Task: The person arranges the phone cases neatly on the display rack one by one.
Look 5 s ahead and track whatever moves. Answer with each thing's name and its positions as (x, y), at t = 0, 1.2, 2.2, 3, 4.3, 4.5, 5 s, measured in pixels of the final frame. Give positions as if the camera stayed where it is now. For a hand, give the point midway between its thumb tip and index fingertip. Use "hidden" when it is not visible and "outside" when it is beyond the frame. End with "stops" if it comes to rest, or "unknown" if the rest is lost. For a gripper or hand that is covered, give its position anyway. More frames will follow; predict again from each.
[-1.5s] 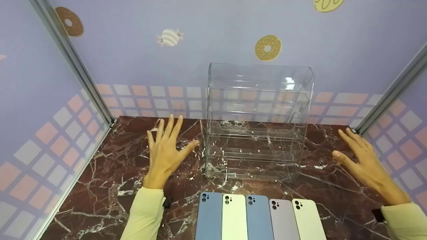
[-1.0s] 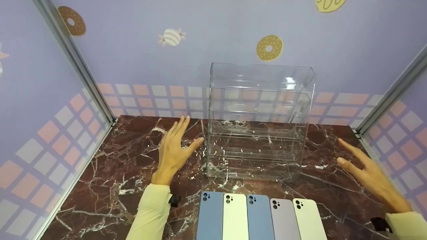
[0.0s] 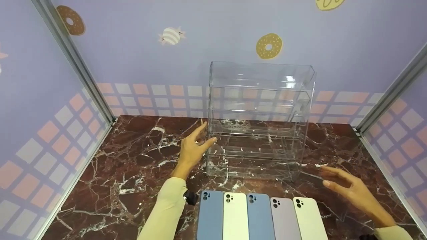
white phone case: (310, 219) (310, 219) (310, 218) (315, 215) (295, 135) (294, 122) (288, 92)
right hand: (320, 171) (309, 199) (309, 205) (317, 188) (308, 115) (308, 102) (302, 71)

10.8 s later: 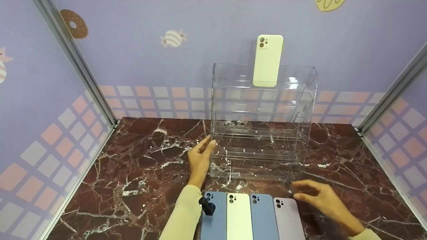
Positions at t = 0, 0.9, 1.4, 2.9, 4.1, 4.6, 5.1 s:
lavender phone case: (289, 220) (289, 220) (289, 220) (291, 202) (286, 131) (281, 102) (276, 83)
right hand: (290, 186) (287, 201) (288, 204) (297, 178) (299, 111) (294, 82) (289, 62)

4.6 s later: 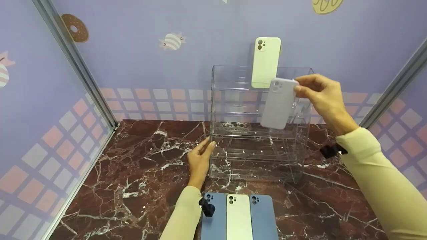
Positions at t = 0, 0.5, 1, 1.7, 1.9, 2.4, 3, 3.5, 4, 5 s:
lavender phone case: (279, 103) (275, 84) (271, 80) (265, 88) stops
right hand: (292, 84) (286, 64) (280, 60) (274, 68) (272, 68) (272, 68) (279, 75) (280, 103) (274, 136) (265, 182)

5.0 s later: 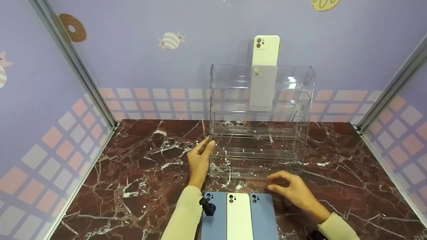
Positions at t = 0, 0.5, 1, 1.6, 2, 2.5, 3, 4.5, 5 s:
blue phone case: (264, 217) (264, 217) (264, 217) (264, 218) (265, 218) (268, 213) (270, 196) (276, 117) (272, 107)
right hand: (265, 180) (265, 191) (264, 197) (264, 198) (267, 200) (270, 188) (275, 173) (289, 98) (283, 86)

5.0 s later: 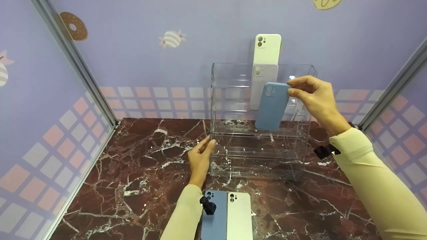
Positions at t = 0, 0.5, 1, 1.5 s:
blue phone case: (273, 106) (268, 105) (266, 106) (263, 111)
right hand: (285, 85) (279, 85) (275, 86) (273, 92)

